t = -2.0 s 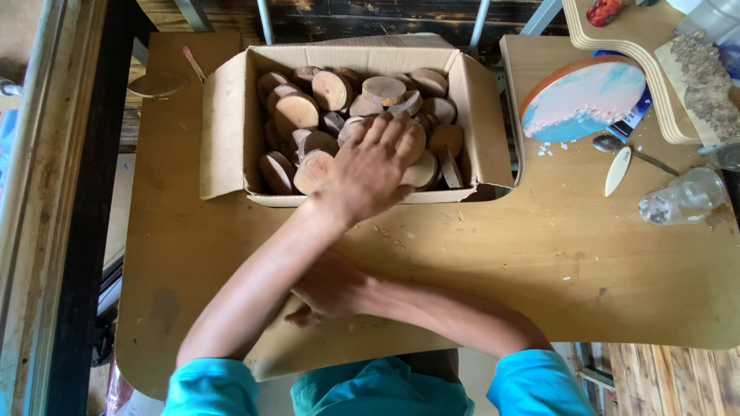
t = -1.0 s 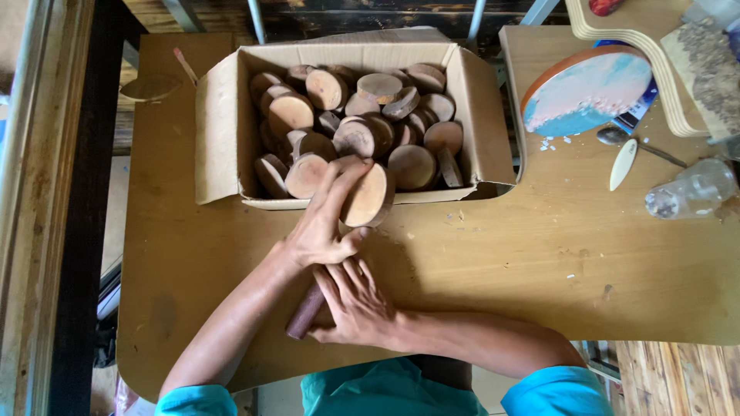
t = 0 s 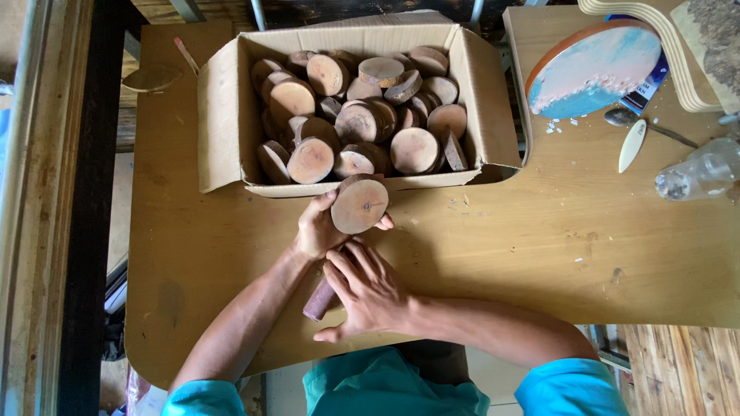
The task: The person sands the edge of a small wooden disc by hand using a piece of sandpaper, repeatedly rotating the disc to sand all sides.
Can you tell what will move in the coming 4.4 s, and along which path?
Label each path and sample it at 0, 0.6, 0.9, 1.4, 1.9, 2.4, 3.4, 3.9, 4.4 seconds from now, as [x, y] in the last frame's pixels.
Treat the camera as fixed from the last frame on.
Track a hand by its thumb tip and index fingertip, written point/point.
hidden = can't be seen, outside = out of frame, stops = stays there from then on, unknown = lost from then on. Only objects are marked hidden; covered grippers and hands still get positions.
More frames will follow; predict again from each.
round wooden disc: [360, 205] [348, 214] [367, 230] stops
maroon sandpaper roll: [327, 289] [377, 278] [386, 238] [380, 244] [374, 245] [374, 240] [384, 223] [383, 229] [384, 216]
left hand: [329, 192]/[376, 179] [320, 197]/[353, 181] [348, 207]/[374, 197] [355, 208]/[386, 202] [358, 206]/[385, 201] [358, 208]/[384, 207] [367, 204]/[392, 211] [360, 201]/[385, 210] [359, 198]/[390, 203]
right hand: [314, 340]/[325, 269] [368, 315]/[366, 263] [369, 280]/[388, 223] [362, 285]/[380, 234] [361, 291]/[379, 246] [360, 284]/[378, 241] [367, 265]/[390, 226] [367, 270]/[387, 232] [367, 259]/[391, 219]

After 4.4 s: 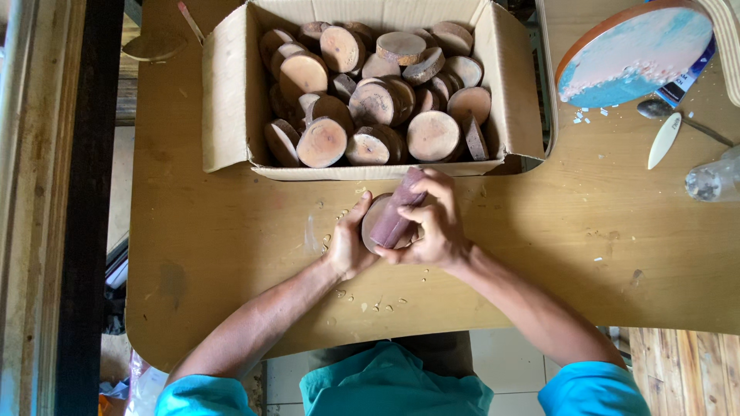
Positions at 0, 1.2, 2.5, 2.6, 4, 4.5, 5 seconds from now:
maroon sandpaper roll: [399, 208] [382, 236] [406, 198] [412, 191] stops
left hand: [373, 188]/[405, 194] [364, 189]/[398, 179] stops
right hand: [378, 252]/[406, 212] [362, 278]/[381, 240] [383, 238]/[407, 205] [389, 229]/[416, 194] [384, 226]/[411, 186] [385, 227]/[414, 186] [383, 228]/[408, 189]

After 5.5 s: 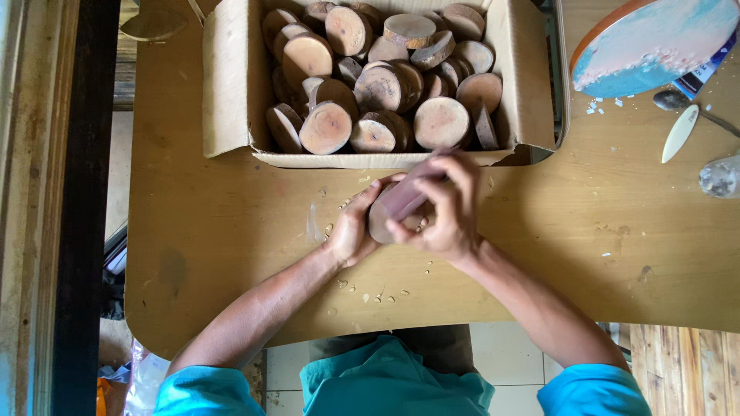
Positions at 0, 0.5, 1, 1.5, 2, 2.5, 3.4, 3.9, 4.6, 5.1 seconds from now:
maroon sandpaper roll: [419, 185] [414, 197] [408, 205] [402, 209] [404, 206] [414, 200] [426, 186] [415, 196] [415, 191] [424, 183]
left hand: [382, 181]/[411, 174] [376, 177]/[408, 171] [373, 178]/[405, 172] [372, 177]/[402, 171] [369, 188]/[400, 167] [367, 180]/[399, 169] [383, 186]/[413, 176] stops
right hand: [384, 221]/[415, 183] [386, 233]/[408, 196] [385, 242]/[404, 203] [380, 244]/[397, 208] [379, 245]/[397, 205] [387, 238]/[407, 196] [396, 221]/[422, 182] [387, 235]/[410, 192] [385, 231]/[410, 188] [395, 218]/[425, 177]

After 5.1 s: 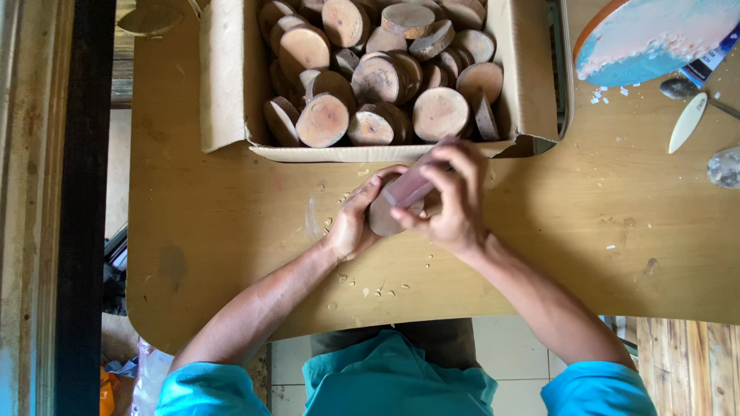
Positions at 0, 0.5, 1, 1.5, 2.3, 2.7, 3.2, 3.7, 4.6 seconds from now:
maroon sandpaper roll: [421, 174] [425, 172] [432, 168] [439, 168] [430, 186] [416, 202] [427, 201] [423, 203] [418, 201]
left hand: [380, 182]/[410, 171] [377, 183]/[405, 169] [370, 206]/[404, 162] [405, 238]/[394, 165] [418, 256]/[418, 182] [412, 248]/[414, 171] [416, 252]/[412, 170] [416, 250]/[411, 166] [410, 248]/[408, 167]
right hand: [393, 211]/[422, 168] [397, 208]/[427, 165] [406, 197]/[438, 157] [411, 194]/[445, 156] [407, 220]/[431, 177] [396, 240]/[414, 195] [404, 240]/[422, 196] [402, 240]/[421, 196] [396, 238]/[412, 195]

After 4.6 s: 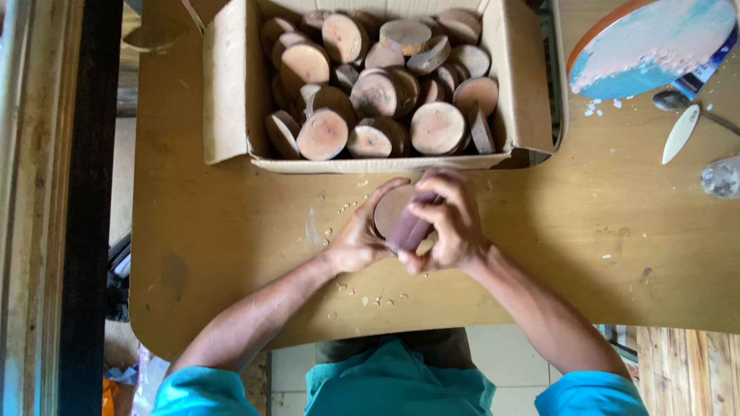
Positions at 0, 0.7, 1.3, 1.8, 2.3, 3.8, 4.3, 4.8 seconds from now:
right hand: [395, 251]/[411, 209] [395, 242]/[419, 195] [387, 248]/[402, 201] [389, 251]/[411, 202] [390, 249]/[411, 203] [387, 253]/[409, 210] [390, 242]/[420, 197] [396, 240]/[424, 198]

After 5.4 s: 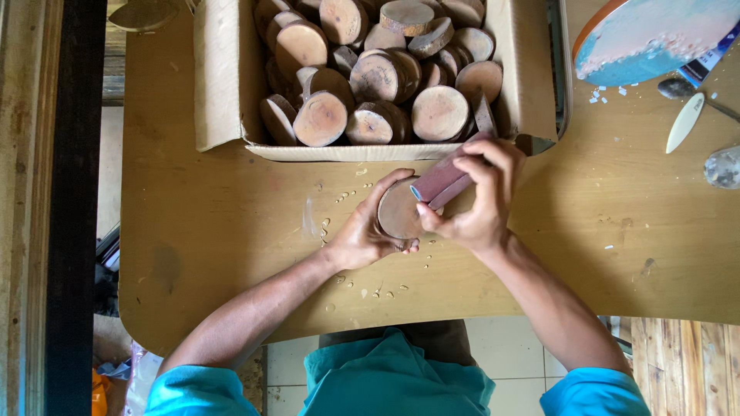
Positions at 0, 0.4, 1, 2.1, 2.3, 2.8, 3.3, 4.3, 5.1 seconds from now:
maroon sandpaper roll: [450, 172] [440, 182] [444, 182] [424, 206] [446, 184] [446, 184] [438, 199] [425, 208] [416, 210]
left hand: [414, 242]/[409, 168] [410, 246]/[410, 175] [411, 247]/[404, 170] [410, 248]/[395, 165] [410, 239]/[395, 158] [410, 238]/[392, 154] [406, 239]/[388, 159] stops
right hand: [419, 203]/[458, 163] [410, 215]/[443, 174] [413, 216]/[449, 176] [397, 248]/[422, 201] [415, 221]/[448, 174] [418, 221]/[446, 176] [408, 236]/[432, 190] [399, 252]/[424, 205] [396, 257]/[421, 207]

